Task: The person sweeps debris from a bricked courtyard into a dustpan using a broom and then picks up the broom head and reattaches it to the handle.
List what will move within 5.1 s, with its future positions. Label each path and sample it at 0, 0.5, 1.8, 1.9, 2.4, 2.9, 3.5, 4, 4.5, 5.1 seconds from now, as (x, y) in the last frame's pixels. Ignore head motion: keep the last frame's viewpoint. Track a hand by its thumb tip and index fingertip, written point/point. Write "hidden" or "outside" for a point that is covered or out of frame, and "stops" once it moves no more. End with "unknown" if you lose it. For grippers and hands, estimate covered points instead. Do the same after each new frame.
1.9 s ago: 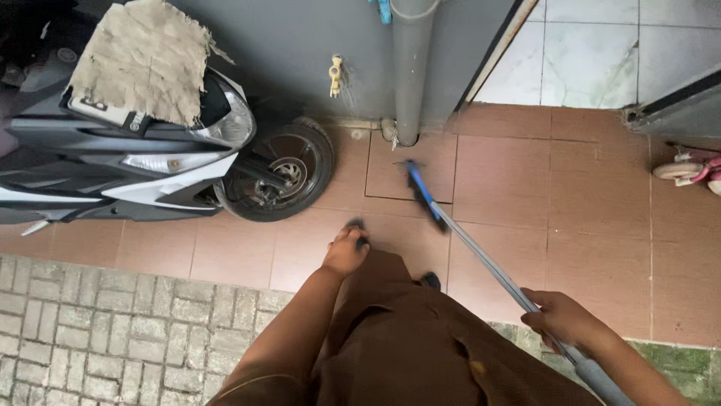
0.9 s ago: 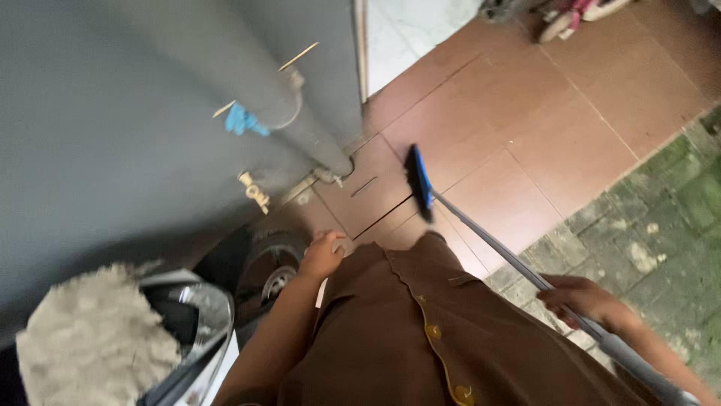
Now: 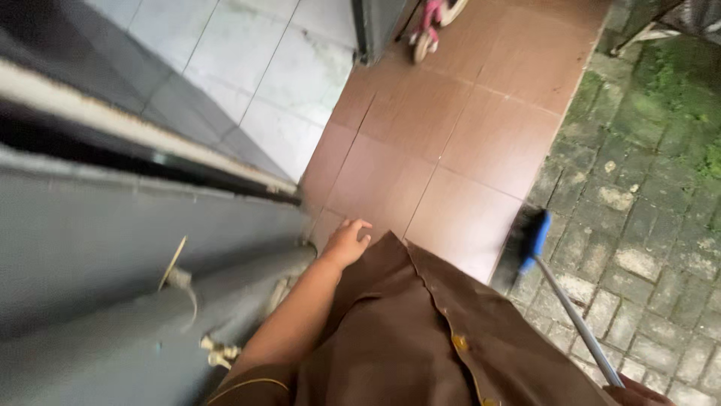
blue broom with gray handle: (569, 308) (378, 144) (417, 78) (424, 104) (532, 89) (545, 113) outside outside (621, 125) (546, 171)
left hand: (367, 237)/(367, 225) (362, 155)/(363, 147) (352, 76)/(356, 69) (356, 76)/(361, 69) (422, 70)/(429, 65) (520, 39)/(529, 35) outside outside outside (608, 28)/(617, 34)
right hand: (620, 382)/(613, 381) (420, 186)/(415, 184) (437, 108)/(435, 123) (446, 135)/(440, 148) (514, 127)/(523, 129) (549, 151)/(541, 155) (569, 24)/(563, 28) outside (584, 141)/(576, 146) (527, 207)/(519, 208)

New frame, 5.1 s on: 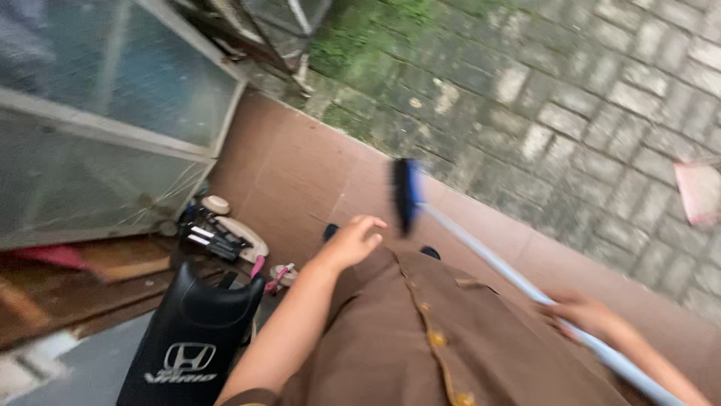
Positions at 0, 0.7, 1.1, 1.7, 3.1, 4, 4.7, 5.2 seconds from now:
blue broom with gray handle: (487, 256) (336, 131) (345, 125) (420, 73) (513, 204) (614, 212) (607, 99) outside
left hand: (379, 238)/(383, 224) (319, 173)/(322, 162) (301, 148)/(303, 137) (354, 128)/(355, 117) (385, 134)/(392, 126) (485, 74)/(491, 66) outside outside
right hand: (542, 305)/(533, 299) (363, 160)/(364, 149) (358, 145)/(360, 147) (453, 105)/(443, 106) (513, 254)/(521, 237) (601, 256)/(614, 244) (607, 134)/(596, 142) outside/(622, 0)

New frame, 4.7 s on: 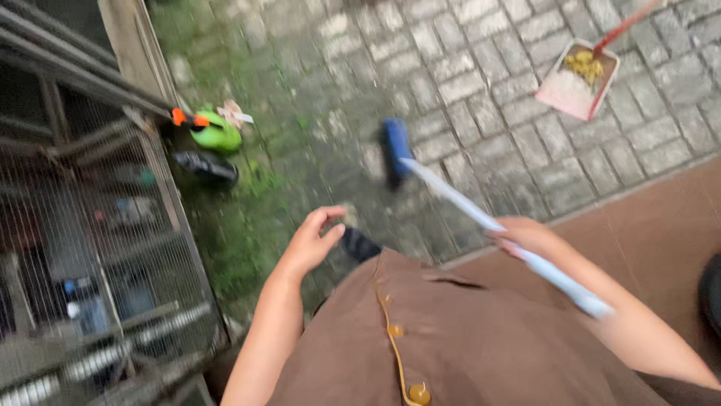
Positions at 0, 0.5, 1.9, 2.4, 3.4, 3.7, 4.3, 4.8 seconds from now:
blue broom with gray handle: (460, 201) (374, 119) (474, 35) (546, 56) (586, 60) outside outside outside
pink long-handled dustpan: (580, 77) (580, 77) (580, 77) (580, 77) (580, 77) (569, 79) (564, 66) (567, 65)
left hand: (342, 230)/(341, 214) (319, 123)/(322, 111) outside outside outside outside outside outside
right hand: (489, 232)/(488, 237) (400, 156)/(397, 149) (453, 56)/(457, 65) (499, 61)/(513, 76) (545, 17)/(540, 39) outside outside outside

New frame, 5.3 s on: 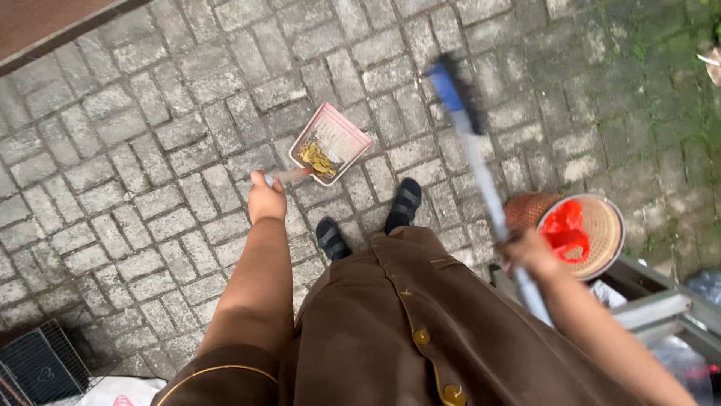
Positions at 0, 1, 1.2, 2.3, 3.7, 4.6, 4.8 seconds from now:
blue broom with gray handle: (486, 186) (438, 257) (422, 280) (424, 178) (337, 360) (346, 366) (341, 352)
pink long-handled dustpan: (326, 149) (320, 180) (320, 180) (300, 195) (300, 306) (313, 302) (307, 307)
left hand: (276, 178)/(262, 173) (263, 222)/(252, 213) (262, 221)/(251, 212) (242, 279)/(230, 275) outside outside outside
right hand: (497, 248)/(499, 242) (455, 327)/(461, 304) (472, 372)/(470, 340) (467, 235)/(459, 212) (410, 365)/(389, 353) (430, 390)/(420, 373) (415, 372)/(400, 352)

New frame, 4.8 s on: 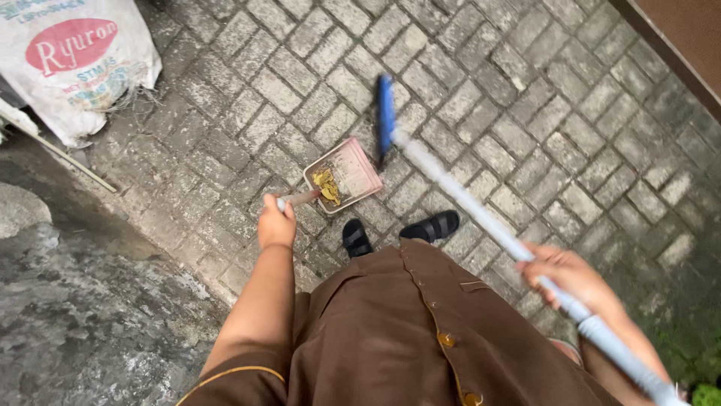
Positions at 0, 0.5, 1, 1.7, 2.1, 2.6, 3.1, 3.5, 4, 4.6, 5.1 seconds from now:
blue broom with gray handle: (467, 203) (458, 126) (420, 163) (347, 228) (455, 149) (398, 226) (354, 117) (329, 233) (448, 164) (429, 216) (634, 224)
pink long-handled dustpan: (338, 178) (308, 157) (289, 173) (269, 195) (287, 190) (290, 200) (250, 223) (250, 226) (284, 209) (312, 189) (449, 89)
left hand: (289, 203)/(276, 199) (271, 180)/(256, 177) (247, 208)/(232, 208) (239, 231)/(226, 234) (254, 228)/(241, 229) (264, 225)/(251, 227) (230, 269)/(219, 277) (231, 267)/(220, 274) (251, 261)/(239, 264) (273, 245)/(260, 241) (360, 176)/(351, 171)
right hand: (527, 272)/(513, 253) (468, 172)/(475, 153) (484, 215)/(473, 193) (431, 270)/(414, 250) (476, 205)/(487, 182) (483, 272)/(469, 246) (380, 155)/(378, 137) (388, 251)/(367, 232) (475, 212)/(476, 191) (534, 297)/(512, 267) (651, 292)/(642, 277)

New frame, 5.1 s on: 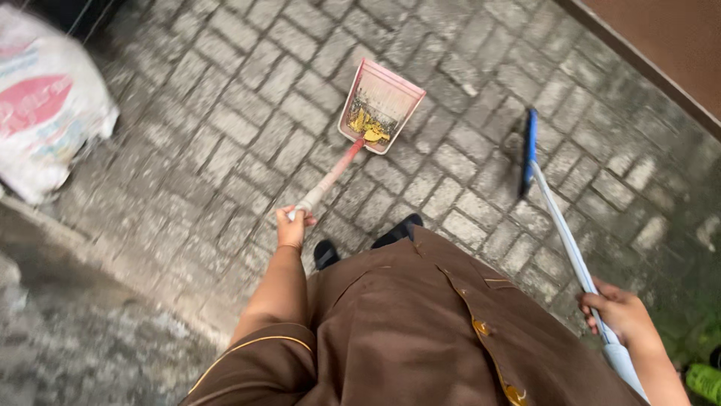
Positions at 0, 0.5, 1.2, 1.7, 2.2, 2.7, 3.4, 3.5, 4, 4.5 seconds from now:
blue broom with gray handle: (562, 229) (642, 306) (587, 169) (650, 140) (698, 70) outside outside outside outside outside
pink long-handled dustpan: (376, 114) (425, 118) (507, 30) outside outside outside outside outside outside outside
left hand: (300, 207)/(292, 204) (347, 161)/(338, 157) (476, 18)/(462, 9) outside outside outside (436, 1)/(418, 11) (423, 5)/(406, 16) (384, 23)/(370, 36) outside/(405, 2)
right hand: (581, 296)/(575, 280) (630, 346)/(625, 347) (584, 223)/(580, 223) (676, 206)/(666, 202) (698, 105)/(691, 109) outside outside outside outside outside

